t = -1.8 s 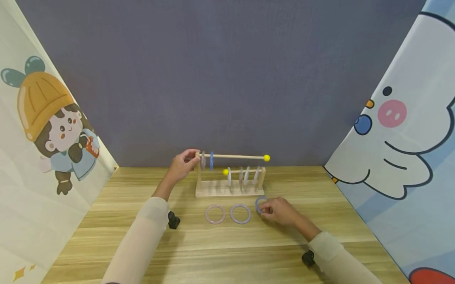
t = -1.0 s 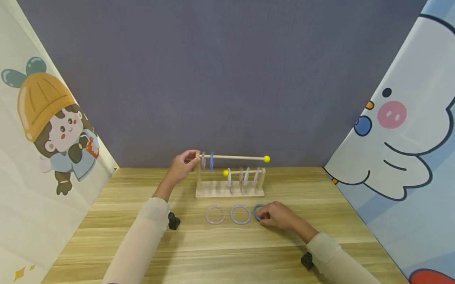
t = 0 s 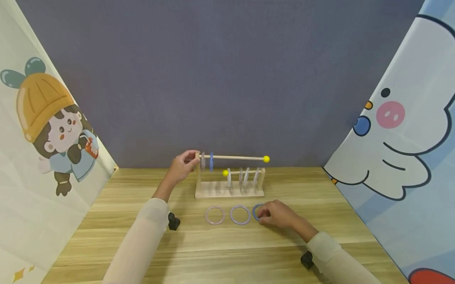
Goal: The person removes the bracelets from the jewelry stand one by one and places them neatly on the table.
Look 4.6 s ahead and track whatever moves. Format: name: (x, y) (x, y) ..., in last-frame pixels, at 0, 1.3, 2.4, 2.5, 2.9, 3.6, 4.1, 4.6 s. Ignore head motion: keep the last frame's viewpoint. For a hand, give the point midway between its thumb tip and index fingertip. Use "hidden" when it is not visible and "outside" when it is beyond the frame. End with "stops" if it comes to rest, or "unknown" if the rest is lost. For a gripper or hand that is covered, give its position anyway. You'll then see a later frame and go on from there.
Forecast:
right hand: (261, 222) (240, 188) (223, 177) (221, 176) (214, 171) (210, 169) (211, 167) (212, 166)

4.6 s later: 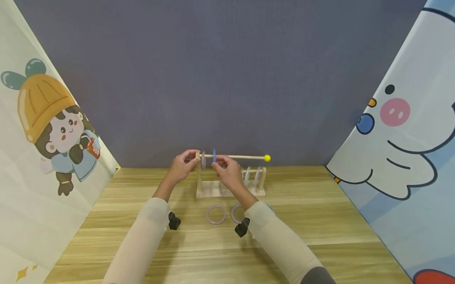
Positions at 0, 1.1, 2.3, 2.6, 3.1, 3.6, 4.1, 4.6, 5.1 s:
periwinkle blue bracelet: (214, 157) (225, 158) (239, 158) (243, 158) (251, 157) (260, 157) (267, 157) (273, 157) (277, 165)
right hand: (214, 162) (225, 164) (239, 164) (244, 163) (252, 162) (261, 162) (269, 161) (276, 162) (279, 170)

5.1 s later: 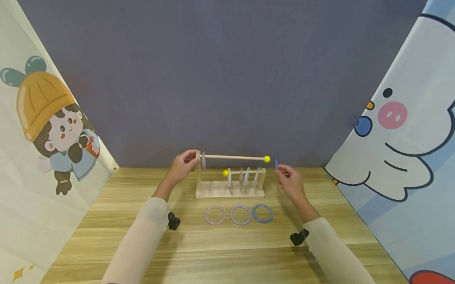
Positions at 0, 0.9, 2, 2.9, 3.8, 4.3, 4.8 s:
periwinkle blue bracelet: (277, 166) (277, 189) (283, 210) stops
right hand: (278, 171) (278, 196) (284, 220) (286, 223) (272, 200) (258, 190) (243, 183)

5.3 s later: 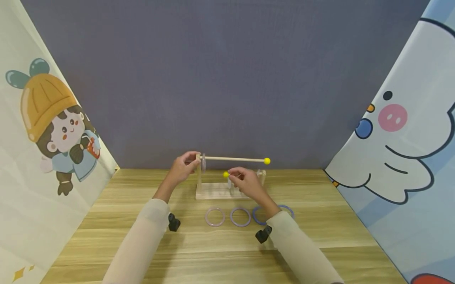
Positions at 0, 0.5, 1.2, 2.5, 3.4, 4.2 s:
translucent gray-mauve bracelet: (203, 162) (203, 162) (204, 162) (205, 160) (210, 160) (222, 159)
right hand: (230, 176) (218, 170) (205, 166) (204, 166) (210, 166) (223, 165)

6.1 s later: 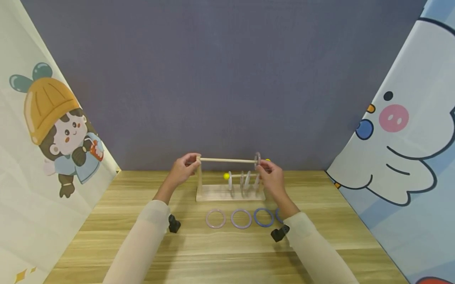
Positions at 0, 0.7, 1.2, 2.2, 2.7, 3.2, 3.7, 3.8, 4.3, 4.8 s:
translucent gray-mauve bracelet: (257, 159) (267, 161) (274, 164) (285, 184) (290, 192) (296, 203) (302, 209) (302, 210) stops
right hand: (259, 165) (269, 166) (275, 169) (285, 188) (289, 197) (295, 209) (300, 216) (300, 217) (302, 220) (304, 221)

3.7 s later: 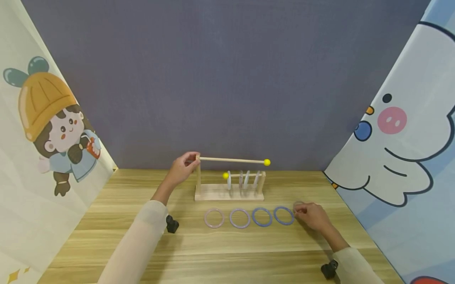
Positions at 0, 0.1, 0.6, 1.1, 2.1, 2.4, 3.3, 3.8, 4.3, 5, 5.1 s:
left hand: (201, 158) (201, 158) (200, 159) (200, 164) (201, 172) stops
right hand: (298, 216) (299, 217) (301, 220) (302, 221) (305, 213) (298, 199) (266, 181) (253, 179) (243, 179) (233, 183) (232, 183)

